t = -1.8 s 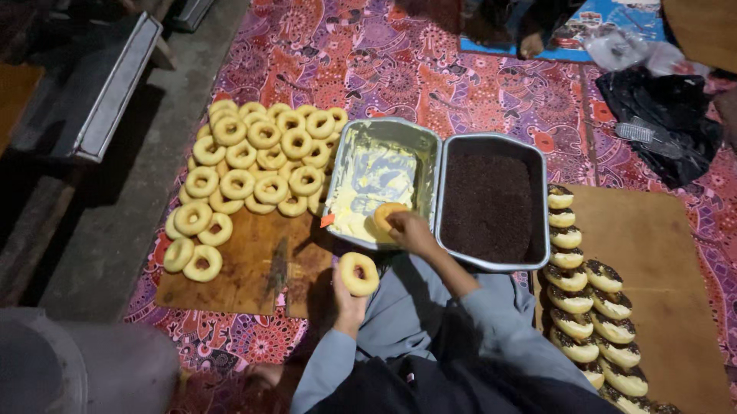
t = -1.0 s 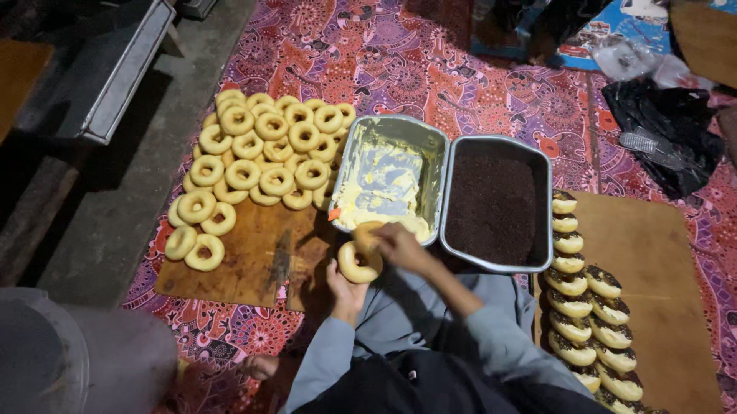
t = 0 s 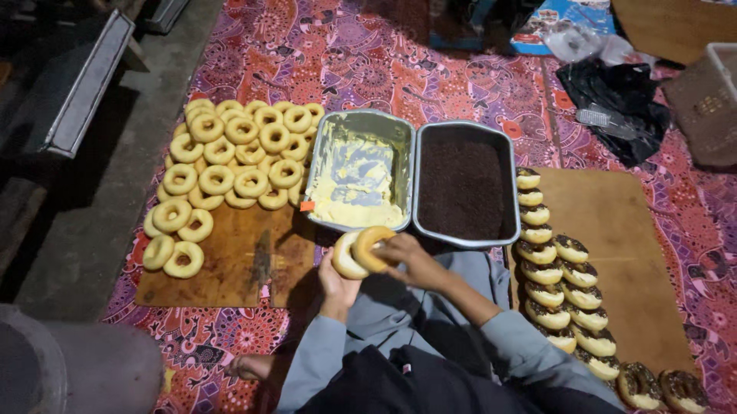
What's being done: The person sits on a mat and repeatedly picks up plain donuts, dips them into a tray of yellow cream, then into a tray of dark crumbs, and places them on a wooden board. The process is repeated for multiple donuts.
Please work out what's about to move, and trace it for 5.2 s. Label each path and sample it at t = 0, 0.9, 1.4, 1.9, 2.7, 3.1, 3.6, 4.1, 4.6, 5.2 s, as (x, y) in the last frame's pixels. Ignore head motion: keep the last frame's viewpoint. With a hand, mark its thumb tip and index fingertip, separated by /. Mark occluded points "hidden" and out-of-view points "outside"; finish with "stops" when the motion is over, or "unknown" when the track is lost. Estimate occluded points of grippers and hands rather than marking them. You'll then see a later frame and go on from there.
ring donut: (373, 247) (410, 231) (412, 244) (406, 260) (460, 217) (484, 222) (594, 240) (573, 232) stops
ring donut: (350, 255) (380, 259) (374, 259) (384, 267) (404, 269) stops
left hand: (330, 249)/(349, 238) (359, 259)/(374, 243) (355, 258)/(373, 244) (368, 263)/(385, 251) (381, 262)/(400, 258) (381, 260)/(399, 257) (376, 260)/(392, 257) stops
right hand: (385, 269)/(375, 246) (403, 254)/(408, 226) (404, 269)/(407, 240) (406, 281)/(408, 255) (456, 227)/(458, 212) (503, 225)/(492, 214) (613, 245)/(616, 237) (583, 240)/(590, 235) (567, 257)/(597, 237) (567, 253)/(603, 227)

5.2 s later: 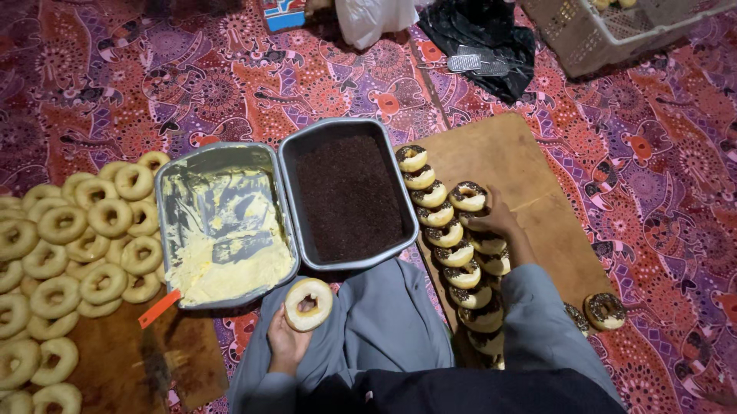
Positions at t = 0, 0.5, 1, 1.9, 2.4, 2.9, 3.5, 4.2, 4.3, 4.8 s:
ring donut: (307, 304) (310, 304) (341, 296) (383, 219) (399, 223) (348, 225) (485, 176) (448, 179) stops
left hand: (281, 305)/(298, 296) (285, 305)/(303, 293) (311, 290)/(323, 283) (302, 284)/(316, 278) (301, 284)/(315, 277) (300, 286)/(316, 277) (296, 283)/(313, 274) (296, 290)/(313, 279) (280, 306)/(299, 293) (20, 411)/outside
right hand: (464, 222)/(489, 183) (460, 210)/(487, 171) (358, 275)/(344, 272) (407, 216)/(395, 206) (418, 215)/(405, 206) (349, 224)/(350, 226) (504, 178)/(497, 173) (468, 186)/(473, 185) (454, 184)/(457, 180) (309, 259)/(305, 254)

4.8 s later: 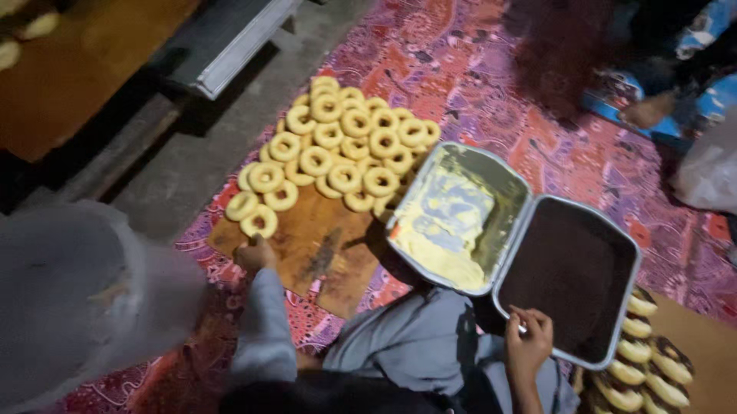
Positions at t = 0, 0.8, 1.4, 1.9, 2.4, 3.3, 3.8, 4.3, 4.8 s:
ring donut: (241, 206) (399, 308) (429, 313) (418, 275) (417, 280) (456, 301) (478, 331) (515, 346) (490, 331)
ring donut: (259, 222) (389, 340) (411, 324) (401, 294) (403, 294) (424, 309) (444, 318) (467, 324) (451, 314)
left hand: (254, 229)/(246, 240) (390, 324)/(389, 300) (404, 300)/(419, 297) (383, 277)/(404, 273) (389, 279)/(406, 274) (411, 291)/(431, 286) (430, 300)/(454, 297) (450, 311)/(474, 306) (441, 300)/(462, 298)
right hand: (516, 314)/(517, 307) (419, 310)/(418, 300) (440, 337)/(443, 311) (431, 290)/(425, 272) (431, 294)/(428, 277) (450, 331)/(460, 302) (477, 361)/(492, 331) (497, 365)/(514, 337) (483, 357)/(494, 323)

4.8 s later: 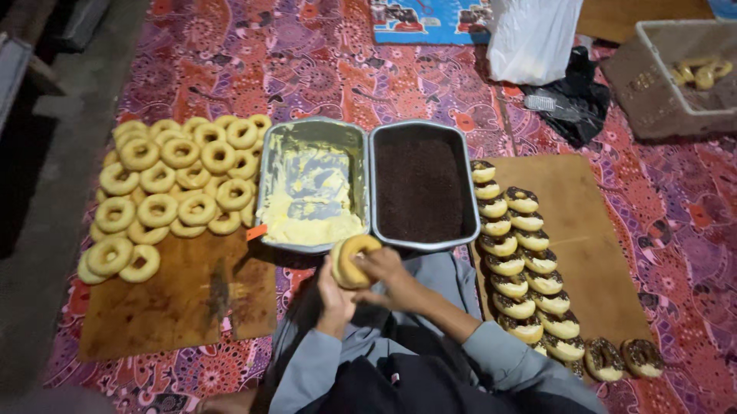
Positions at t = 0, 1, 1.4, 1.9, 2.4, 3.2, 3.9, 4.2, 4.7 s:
ring donut: (360, 259) (497, 218) (527, 177) (510, 184) stops
ring donut: (343, 266) (356, 281) (356, 285) (394, 290) (429, 203) (495, 221) (513, 168) (500, 167) (500, 167)
left hand: (324, 259)/(343, 247) (332, 274)/(350, 267) (333, 277)/(350, 273) (376, 272)/(390, 266) (357, 262)/(372, 261) (356, 259)/(371, 254) (344, 290)/(357, 279) (246, 310)/(257, 297) (181, 209)/(174, 223)
right hand: (370, 283)/(363, 251) (518, 217)/(507, 211) (539, 176)/(547, 169) (472, 213)/(464, 212) (431, 214)/(429, 204) (520, 226)/(513, 217) (523, 167)/(534, 162) (507, 176)/(515, 175) (446, 222)/(449, 214)

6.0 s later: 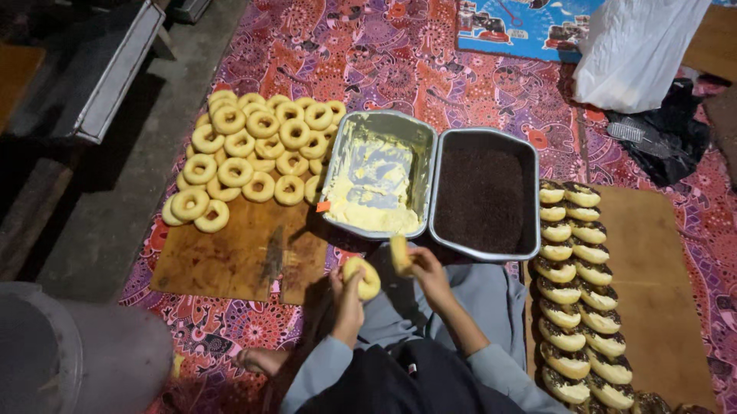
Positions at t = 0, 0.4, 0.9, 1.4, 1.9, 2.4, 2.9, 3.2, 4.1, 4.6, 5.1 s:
ring donut: (400, 254) (361, 215) (351, 219) (361, 225) (393, 256) (425, 245) (369, 221) (366, 247) (472, 208) (617, 323) (676, 390)
ring donut: (362, 278) (350, 267) (339, 249) (346, 254) (376, 256) (392, 261) (342, 268) (354, 268) (408, 287) (400, 275) (409, 270)
left hand: (358, 271)/(352, 263) (327, 255)/(343, 251) (313, 243)/(330, 236) (320, 246)/(340, 238) (358, 248)/(377, 237) (370, 257)/(388, 246) (319, 271)/(334, 258) (335, 260)/(351, 251) (386, 277)/(404, 274) (384, 267)/(398, 263) (393, 261)/(411, 260)
right hand: (403, 266)/(401, 259) (363, 227)/(361, 210) (351, 232)/(347, 219) (357, 244)/(353, 226) (407, 277)/(410, 250) (416, 271)/(420, 242) (361, 232)/(359, 215) (369, 268)/(364, 243) (472, 218)/(471, 207) (638, 344)/(634, 332) (698, 409)/(703, 405)

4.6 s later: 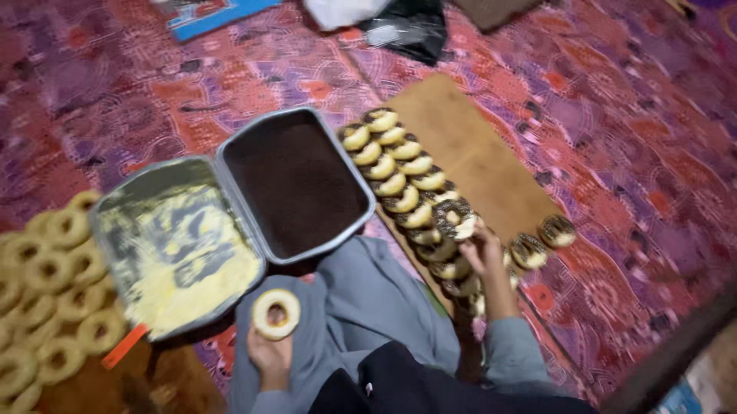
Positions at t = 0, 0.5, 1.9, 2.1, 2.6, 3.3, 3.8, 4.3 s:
ring donut: (455, 219) (516, 232) (518, 240) (518, 240) (518, 240) hidden hidden hidden
ring donut: (275, 314) (275, 310) (330, 188) (400, 177) (513, 211) (502, 226) hidden hidden
left hand: (252, 322)/(265, 306) (250, 317)/(268, 301) (372, 405)/(392, 381) (420, 400)/(436, 379) (456, 335)/(460, 323) (229, 377)/(229, 366) (89, 345)/(98, 352) (133, 294)/(101, 307)
right hand: (475, 225)/(469, 216) (534, 235)/(535, 229) (352, 186)/(337, 176) (424, 181)/(414, 170) (528, 213)/(534, 197) (510, 215)/(511, 212) (372, 214)/(365, 203) (356, 216)/(350, 209)

